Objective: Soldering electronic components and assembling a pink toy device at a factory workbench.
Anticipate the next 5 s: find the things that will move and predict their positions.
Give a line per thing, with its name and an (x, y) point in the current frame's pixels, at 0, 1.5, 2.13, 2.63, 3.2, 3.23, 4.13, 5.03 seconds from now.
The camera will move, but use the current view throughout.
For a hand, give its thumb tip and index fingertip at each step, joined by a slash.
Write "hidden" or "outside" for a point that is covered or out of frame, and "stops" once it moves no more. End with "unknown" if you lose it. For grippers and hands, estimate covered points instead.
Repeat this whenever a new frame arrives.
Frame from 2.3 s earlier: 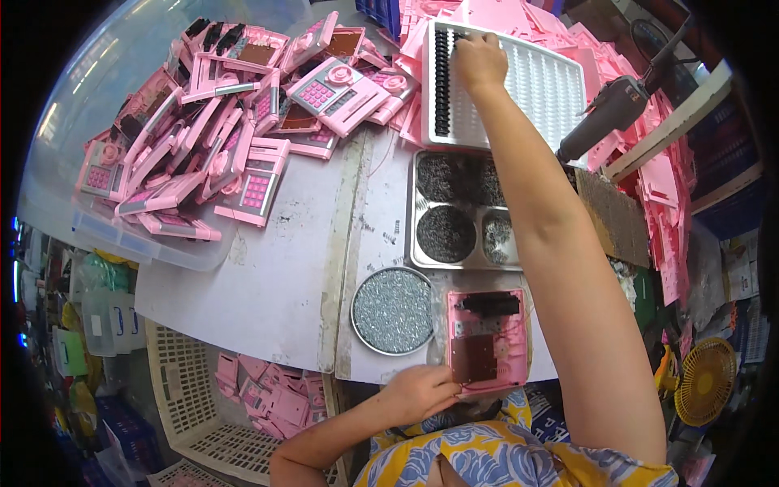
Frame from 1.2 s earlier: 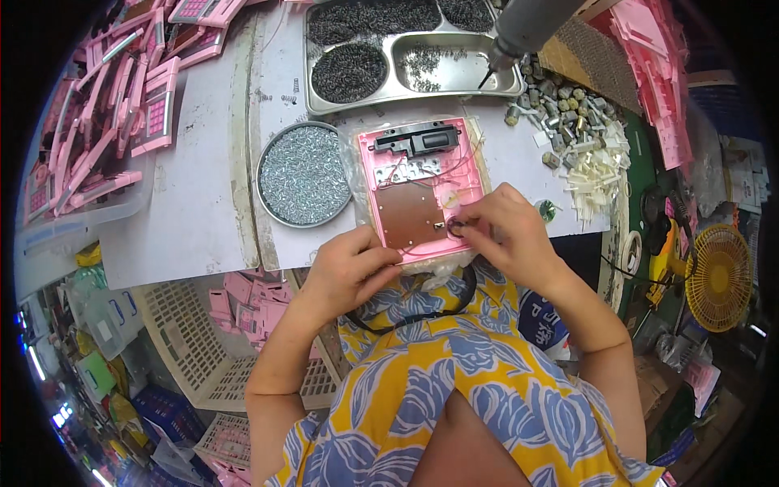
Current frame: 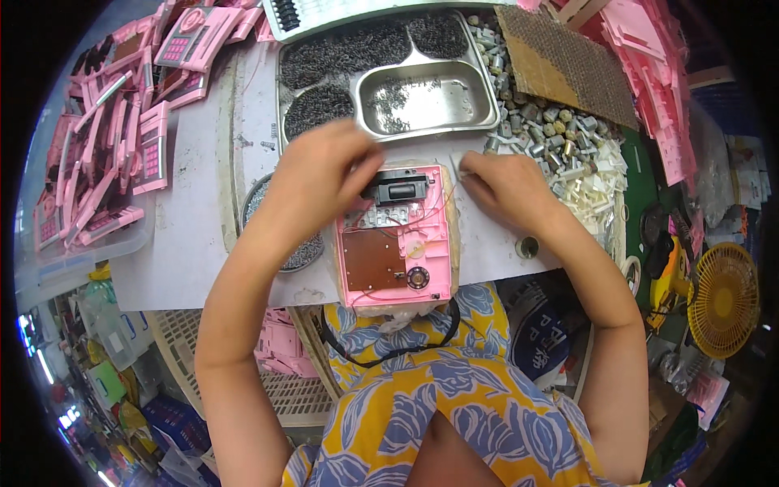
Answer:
white plastic latch: (459, 163) (501, 186) (446, 100) (488, 175) (442, 315) (454, 322) (427, 251) (427, 248)
small metal spring: hidden hidden (439, 104) (436, 204) (427, 317) (426, 322) (402, 252) hidden
left hand: (376, 164)/(370, 154) (422, 79)/(412, 74) (437, 98)/(433, 110) (381, 182)/(386, 172) (411, 299)/(429, 295) (415, 308)/(431, 304) (403, 289)/(406, 276) (404, 294)/(411, 247)
right hand: (471, 180)/(470, 167) (499, 194)/(501, 182) (445, 115)/(444, 114) (490, 191)/(490, 164) (462, 312)/(450, 283) (467, 319)/(457, 285) (450, 257)/(446, 239) (492, 154)/(512, 149)

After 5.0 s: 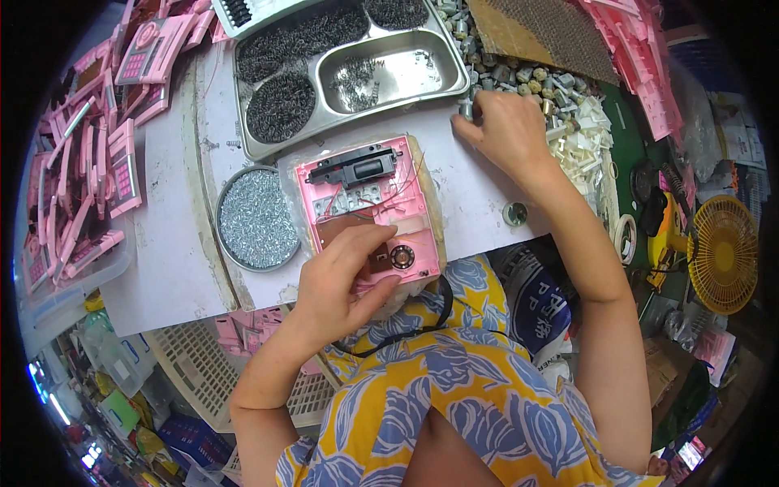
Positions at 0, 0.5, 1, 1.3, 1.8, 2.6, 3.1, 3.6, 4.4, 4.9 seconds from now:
small silver motor: (467, 111) (441, 210) (540, 217) (580, 187) (544, 209) (478, 260) (457, 267) (451, 282) (471, 214) (423, 196)
thin red wires: (397, 195) (397, 195) (397, 195) (397, 195) (397, 195) (397, 195) (397, 195) (397, 195) (370, 205) (353, 212)
left hand: (389, 278)/(389, 228) (446, 223)/(439, 242) (531, 202)/(504, 219) (501, 21)/(488, 12) (511, 4)/outside (446, 283)/(441, 245) (442, 284)/(427, 243) (429, 291)/(423, 280) (400, 191)/(389, 189) (355, 217)/(346, 211)
right hand: (465, 123)/(486, 116) (467, 239)/(460, 191) (553, 217)/(550, 211) (593, 214)/(573, 169) (545, 226)/(539, 193) (477, 284)/(466, 232) (454, 289)/(451, 248) (453, 295)/(451, 273) (476, 226)/(470, 199) (436, 204)/(428, 178)

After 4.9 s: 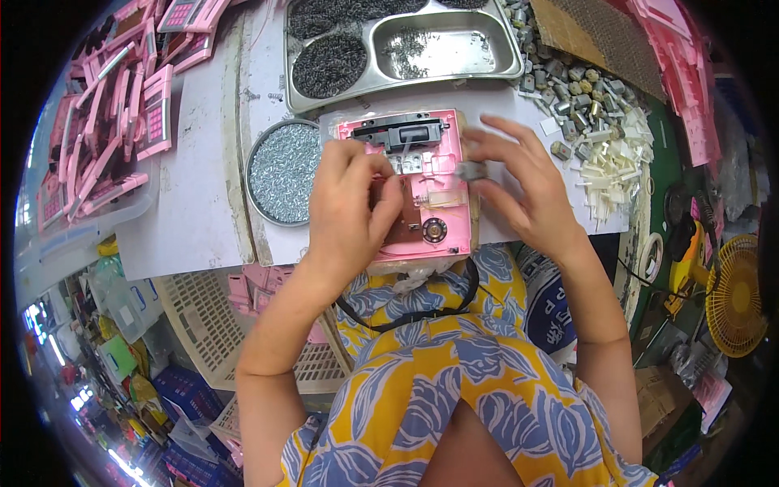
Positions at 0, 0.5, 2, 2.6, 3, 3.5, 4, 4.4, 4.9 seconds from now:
small silver motor: (470, 170) (450, 161) hidden hidden (451, 162) stops
black-handled soldering iron: hidden hidden hidden hidden hidden (692, 226) (645, 224) (567, 223) (540, 222)
thin red wires: (399, 170) (409, 152) (416, 172) (400, 176) (448, 179) (424, 180) (433, 173) (446, 168) (452, 169)
left hand: (397, 180)/(390, 172) (398, 165)/(390, 161) (406, 190)/(405, 176) (362, 180)/(347, 165) (433, 183)/(441, 179) (399, 173)/(405, 171) (420, 176)/(420, 168) (438, 175)/(435, 165) (442, 177)/(437, 167)
right hand: (481, 181)/(478, 154) (470, 169)/(468, 147) (433, 174)/(436, 162) (442, 176)/(443, 165) (459, 184)/(461, 170) (690, 231)/(693, 230) (718, 306)/(712, 304) (559, 226)/(573, 210) (528, 231)/(541, 212)

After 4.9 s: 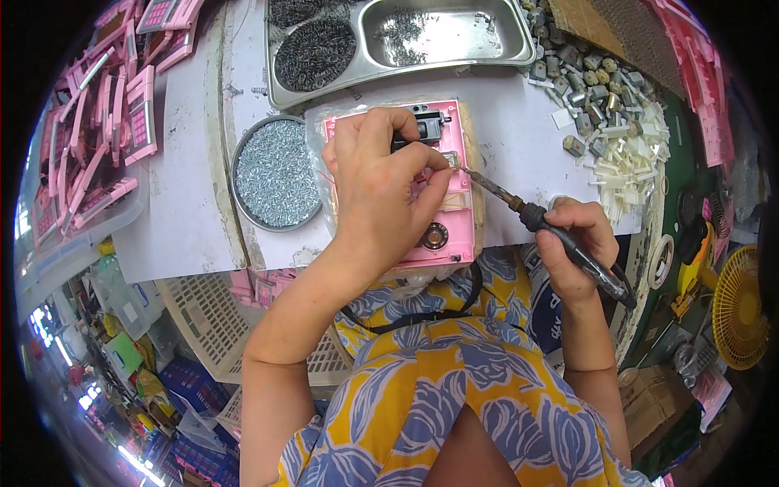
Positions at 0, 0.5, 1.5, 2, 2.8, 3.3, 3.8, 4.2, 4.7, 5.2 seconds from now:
black-handled soldering iron: (548, 228) (549, 228) (571, 228) (567, 224) (551, 216) (542, 217) (561, 221) (561, 223) (582, 212) (576, 212)
thin red wires: (450, 169) (449, 168) (449, 168) (452, 164) (450, 154) (450, 154) (451, 156) (451, 156) (432, 170) (449, 158)
left hand: (439, 177)/(434, 166) (439, 176)/(433, 165) (441, 176)/(436, 165) (437, 176)/(437, 160) (438, 167)/(441, 158) (436, 170)/(439, 160) (440, 171)/(440, 162) (439, 168)/(440, 159) (375, 201)/(360, 154) (438, 165)/(436, 155)
right hand: (534, 237)/(550, 216) (537, 233)/(552, 214) (557, 237)/(578, 219) (552, 232)/(571, 213) (534, 221)/(551, 202) (523, 223)/(541, 204) (542, 228)/(561, 210) (547, 230)/(565, 213) (571, 217)/(590, 200) (564, 217)/(584, 200)

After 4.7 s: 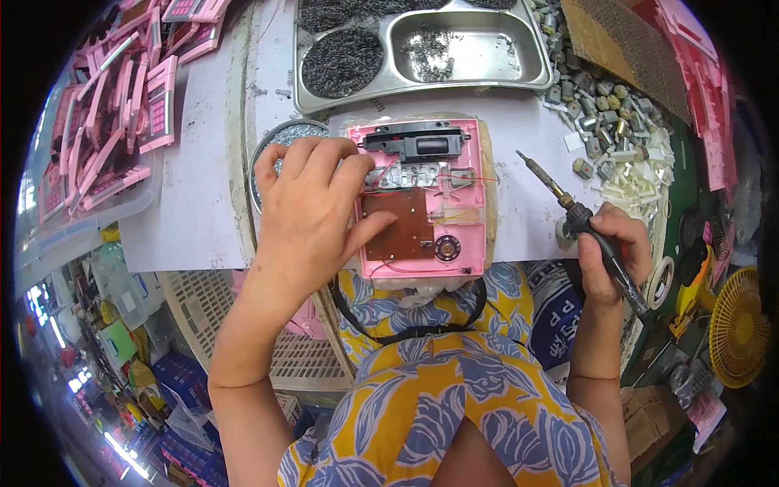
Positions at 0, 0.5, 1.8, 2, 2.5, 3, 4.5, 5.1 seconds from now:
black-handled soldering iron: (588, 231) (582, 231) (566, 231) (559, 233) (550, 237) hidden (556, 234) (571, 196)
thin red wires: (448, 185) (464, 174) (460, 172) (461, 171) (460, 171) (460, 171) (461, 172) (430, 184)
left hand: (391, 212)/(380, 165) (454, 181)/(453, 171) (445, 182)/(447, 176) (444, 182)/(446, 176) (441, 184)/(445, 178) (439, 184)/(443, 180) (451, 193)/(445, 174) (412, 190)/(414, 186)
right hand: (577, 235)/(595, 220) (570, 235)/(590, 219) (552, 237)/(569, 219) (545, 237)/(563, 220) (533, 243)/(550, 226) unknown

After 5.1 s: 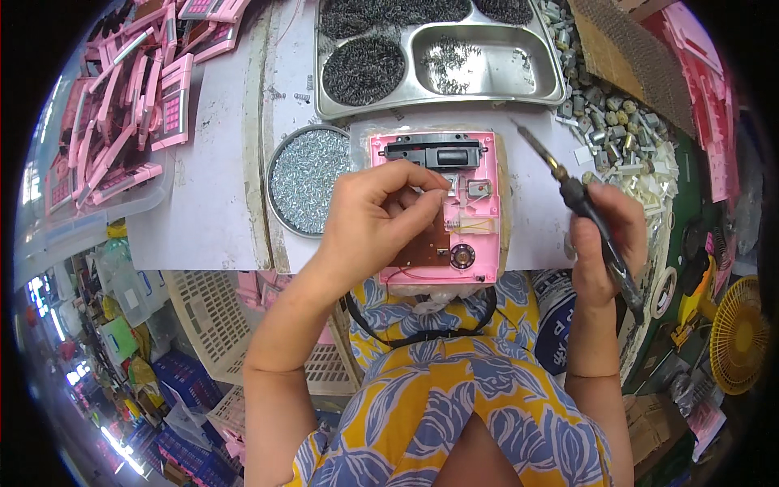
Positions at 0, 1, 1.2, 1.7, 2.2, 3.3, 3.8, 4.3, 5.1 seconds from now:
black-handled soldering iron: (582, 209) (473, 174) (498, 200) (545, 234) (524, 231) (526, 230) (526, 227) (529, 228) (566, 242)
thin red wires: (448, 192) (446, 199) (443, 186) (439, 170) (435, 170) (433, 173) stops
left hand: (431, 198)/(433, 194) (428, 195)/(424, 196) (435, 187)/(427, 184) (430, 181)/(422, 178) stops
right hand: (570, 219)/(588, 188) (464, 198)/(451, 150) (470, 231)/(483, 180) (530, 241)/(542, 214) (509, 234)/(514, 213) (509, 230)/(509, 210) (508, 227)/(507, 207) (510, 229)/(514, 208) (553, 248)/(563, 225)

